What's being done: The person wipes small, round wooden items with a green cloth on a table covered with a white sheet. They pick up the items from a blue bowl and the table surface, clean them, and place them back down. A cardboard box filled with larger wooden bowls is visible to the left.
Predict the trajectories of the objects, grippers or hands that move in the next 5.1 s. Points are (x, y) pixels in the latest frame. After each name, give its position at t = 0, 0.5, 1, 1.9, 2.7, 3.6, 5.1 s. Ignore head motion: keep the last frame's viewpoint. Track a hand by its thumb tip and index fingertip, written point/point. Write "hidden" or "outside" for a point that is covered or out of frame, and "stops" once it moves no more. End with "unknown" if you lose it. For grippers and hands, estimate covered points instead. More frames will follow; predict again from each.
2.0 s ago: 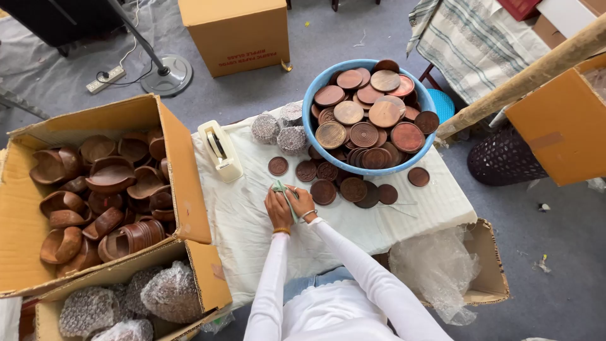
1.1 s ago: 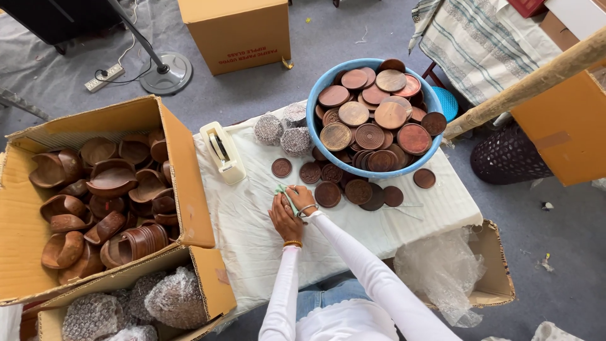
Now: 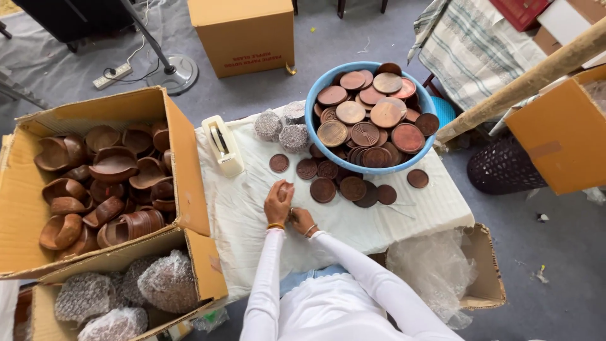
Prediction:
green cloth: (292, 213) (292, 193) (285, 197) (283, 212) (289, 216) (293, 213) (305, 194)
left hand: (291, 188)/(283, 179) (290, 190)/(283, 179) (282, 187)/(277, 177) (270, 190)/(271, 183) (280, 192)/(276, 184) (282, 188)/(278, 184) (286, 190)/(281, 183)
right hand: (287, 216)/(286, 211) (293, 207)/(289, 205) (288, 211)/(284, 210) (279, 215)/(276, 211) (285, 218)/(283, 215) (288, 235)/(285, 216) (304, 210)/(298, 207)

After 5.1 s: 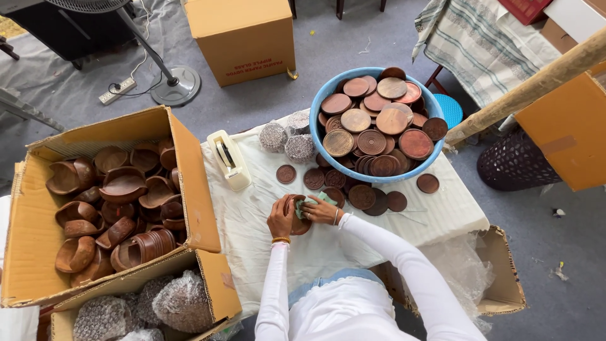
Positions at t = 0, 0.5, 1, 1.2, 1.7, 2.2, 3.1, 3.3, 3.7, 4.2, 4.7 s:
green cloth: (311, 203) (297, 223) (310, 213) (293, 222) (289, 203) (284, 217) (312, 206) (284, 222) (281, 220) (283, 223) (294, 212)
left hand: (291, 200)/(286, 193) (288, 200)/(282, 194) (293, 218)/(271, 204) (306, 243)/(271, 210) (305, 230)/(268, 210) (305, 229)/(270, 209) (306, 230)/(270, 211) (307, 231)/(270, 210) (305, 229)/(269, 210) stops
right hand: (311, 218)/(304, 215) (296, 236)/(294, 228) (299, 227)/(297, 223) (298, 230)/(293, 223) (296, 203)/(292, 198) (287, 224)/(278, 222) (291, 210)/(289, 205) (290, 225)/(287, 224) (283, 220)/(278, 216) (284, 222)/(283, 220) (294, 212)/(292, 209)

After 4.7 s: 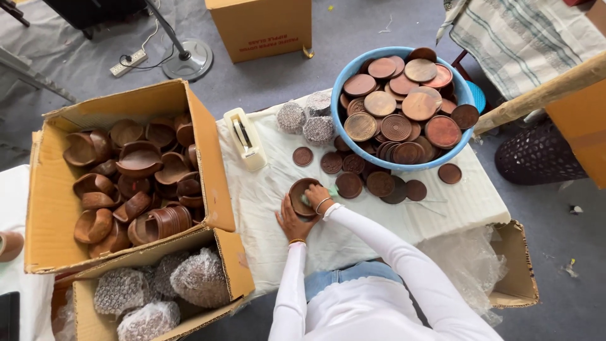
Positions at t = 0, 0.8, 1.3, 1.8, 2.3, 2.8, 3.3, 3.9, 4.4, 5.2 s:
green cloth: (309, 198) (331, 202) (316, 189) (323, 196) (331, 200) (299, 200) (298, 206) (324, 192) (301, 208) (326, 194)
left hand: (321, 214)/(285, 193) (319, 216)/(288, 197) (322, 218)/(290, 194) (321, 219)/(296, 186) (322, 217)/(295, 188) (313, 212)/(292, 184) (316, 220)/(285, 186) (321, 219)/(288, 186) (318, 219)/(291, 184) (317, 216)/(291, 180)
right hand: (309, 198)/(307, 194) (309, 194)/(311, 194) (300, 207)/(298, 204) (301, 205)/(299, 203) (306, 201)/(309, 195) (296, 206)/(297, 201) (301, 207)/(299, 208) (300, 195)/(300, 190) (307, 212)/(306, 209) (302, 194)/(299, 184)

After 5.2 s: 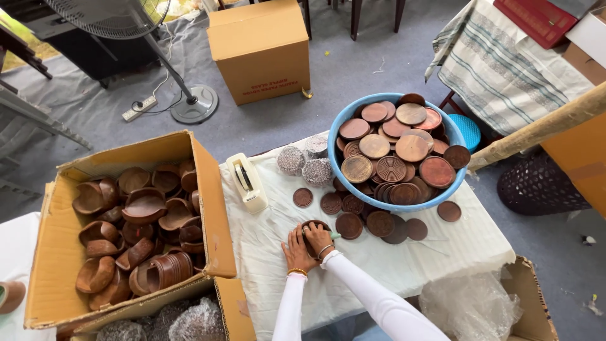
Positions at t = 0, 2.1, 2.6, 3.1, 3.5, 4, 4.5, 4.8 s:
green cloth: (333, 235) (309, 240) (320, 235) (314, 235) (318, 225) (306, 240) (304, 235) (312, 229)
right hand: (309, 236)/(306, 225) (318, 245)/(316, 245) (320, 242)/(320, 244) (313, 242)/(314, 244) (320, 232)/(322, 232) (308, 250)/(307, 248) (309, 240)/(310, 236) (317, 237)/(318, 235)

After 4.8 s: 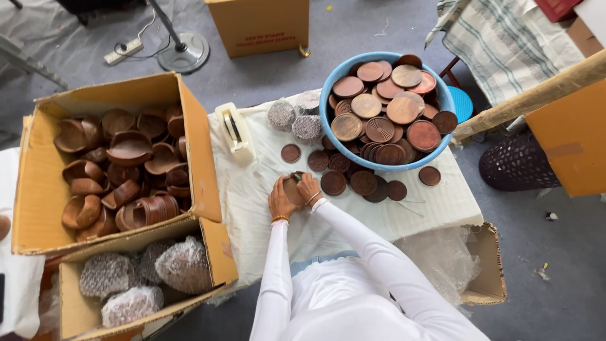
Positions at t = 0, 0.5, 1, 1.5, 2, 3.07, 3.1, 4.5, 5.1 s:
green cloth: (295, 177) (289, 198) (304, 178) (296, 195) (291, 193) (294, 199) (295, 197) (292, 174) (292, 179)
right hand: (300, 185)/(301, 184) (291, 197)/(287, 192) (304, 186)/(304, 182) (300, 198)/(297, 195) (292, 199)/(289, 192) (300, 203)/(295, 198) (302, 200)/(296, 197) (293, 174)/(289, 169) (292, 187)/(289, 178)

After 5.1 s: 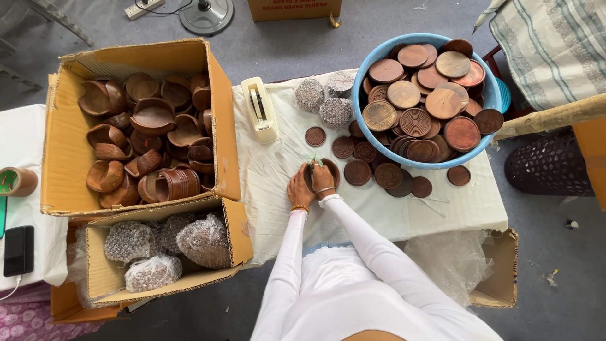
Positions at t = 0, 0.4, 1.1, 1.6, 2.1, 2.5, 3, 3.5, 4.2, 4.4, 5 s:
green cloth: (315, 162) (313, 151) (309, 175) (320, 159) (331, 174) (321, 155) (320, 153) (340, 178) (334, 153) (325, 150) (321, 159)
left hand: (317, 183)/(304, 160) (328, 196)/(304, 160) (323, 193)/(302, 160) (326, 196)/(304, 160) (326, 194)/(305, 158) (327, 196)/(306, 159) (329, 194)/(307, 159) (330, 195)/(310, 159) (327, 188)/(297, 158) (326, 188)/(299, 156) (322, 193)/(300, 159)
right hand: (314, 170)/(312, 160) (316, 153)/(313, 144) (315, 179)/(313, 172) (332, 171)/(318, 157) (327, 189)/(331, 175) (331, 164)/(325, 149) (324, 165)/(312, 156) (337, 196)/(334, 177) (328, 176)/(329, 156) (325, 170)/(324, 150) (325, 168)/(317, 157)

